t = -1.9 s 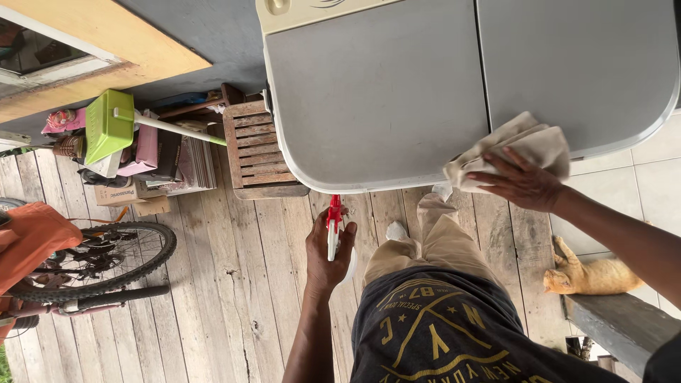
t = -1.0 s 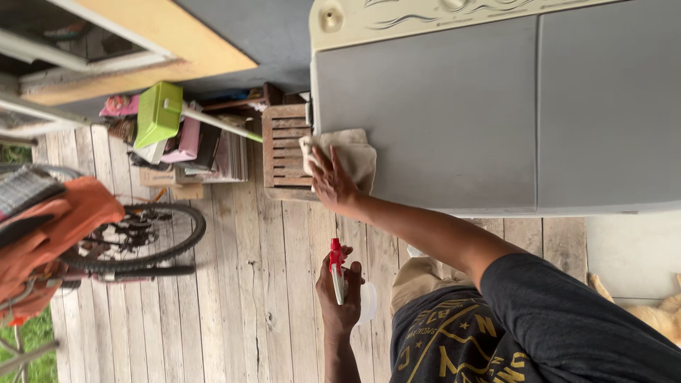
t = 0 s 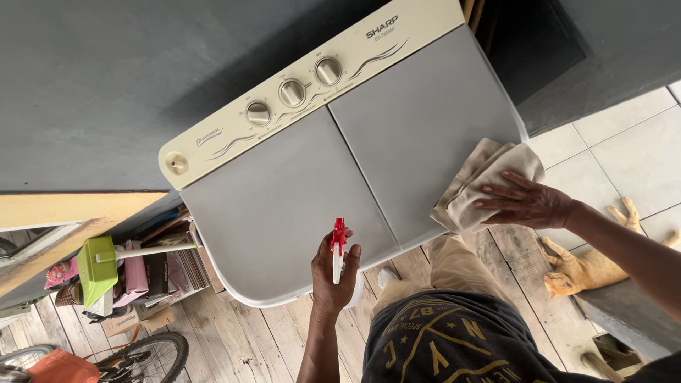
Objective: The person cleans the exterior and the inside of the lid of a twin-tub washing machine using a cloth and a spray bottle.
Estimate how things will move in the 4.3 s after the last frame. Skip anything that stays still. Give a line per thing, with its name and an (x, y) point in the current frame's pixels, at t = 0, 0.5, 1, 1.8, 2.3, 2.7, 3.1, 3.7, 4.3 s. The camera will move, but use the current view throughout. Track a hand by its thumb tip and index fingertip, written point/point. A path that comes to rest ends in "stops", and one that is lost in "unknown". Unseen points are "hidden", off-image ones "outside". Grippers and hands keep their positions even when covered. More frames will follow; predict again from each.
beige cleaning cloth: (486, 186) (531, 153) (492, 75) (397, 22) outside (489, 60) (330, 130) (288, 162) (481, 96)
white spray bottle with red nozzle: (342, 261) (383, 206) (395, 195) (397, 192) (384, 201) (339, 233) (294, 280) (279, 296) (310, 269)
left hand: (355, 246)/(347, 232) (398, 194)/(388, 181) (410, 183)/(398, 169) (410, 176)/(393, 165) (399, 186)/(382, 174) (356, 219)/(340, 205) (308, 268)/(294, 253) (291, 281)/(279, 268) (325, 255)/(313, 240)
right hand: (502, 219)/(476, 223) (537, 169)/(532, 147) (490, 61)/(487, 55) (350, 36)/(361, 38) outside (453, 72)/(458, 44) (309, 162)/(302, 138) (291, 199)/(276, 188) (443, 117)/(448, 94)

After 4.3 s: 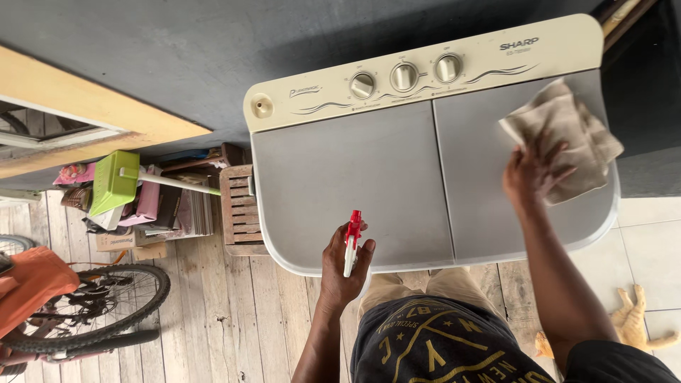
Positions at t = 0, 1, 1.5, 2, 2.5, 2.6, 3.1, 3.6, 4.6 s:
beige cleaning cloth: (561, 140) (515, 139) (575, 161) (299, 204) (490, 176) (549, 179) (374, 213) (352, 239) (316, 166)
white spray bottle with red nozzle: (352, 249) (315, 257) (328, 263) (297, 284) (321, 278) (325, 276) (305, 286) (280, 293) (264, 216)
left hand: (372, 241)/(363, 223) (325, 245)/(317, 229) (337, 258)/(326, 242) (304, 278)/(293, 261) (331, 271)/(323, 254) (337, 269)/(330, 254) (310, 277)/(300, 260) (279, 277)/(272, 264) (255, 196)/(249, 181)
right hand: (513, 148)/(526, 128) (504, 172)/(505, 146) (543, 174)/(548, 155) (294, 243)/(273, 220) (471, 215)/(458, 193) (524, 206)/(518, 185) (358, 254)/(345, 222) (358, 276)/(333, 263) (314, 205)/(299, 182)

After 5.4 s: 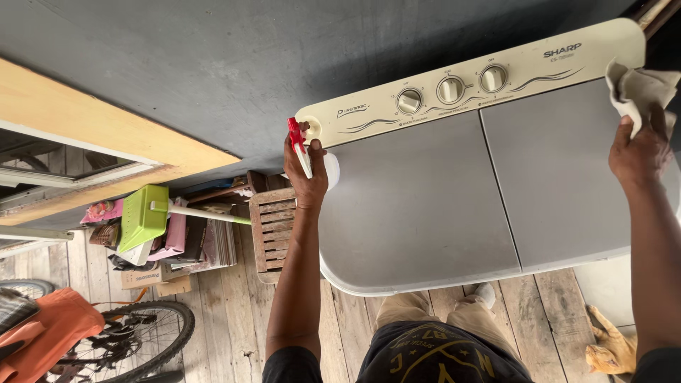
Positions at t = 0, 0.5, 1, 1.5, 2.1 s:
beige cleaning cloth: (641, 94) (509, 175) (437, 214) (455, 224) (408, 167)
left hand: (313, 139)/(302, 124) (331, 131)/(296, 113) (411, 226)/(376, 185) (415, 215)/(421, 213) (419, 176)/(393, 160)
right hand: (621, 121)/(636, 112) (548, 168)/(529, 162) (464, 220)/(459, 210) (494, 200)/(482, 189) (451, 171)/(450, 156)

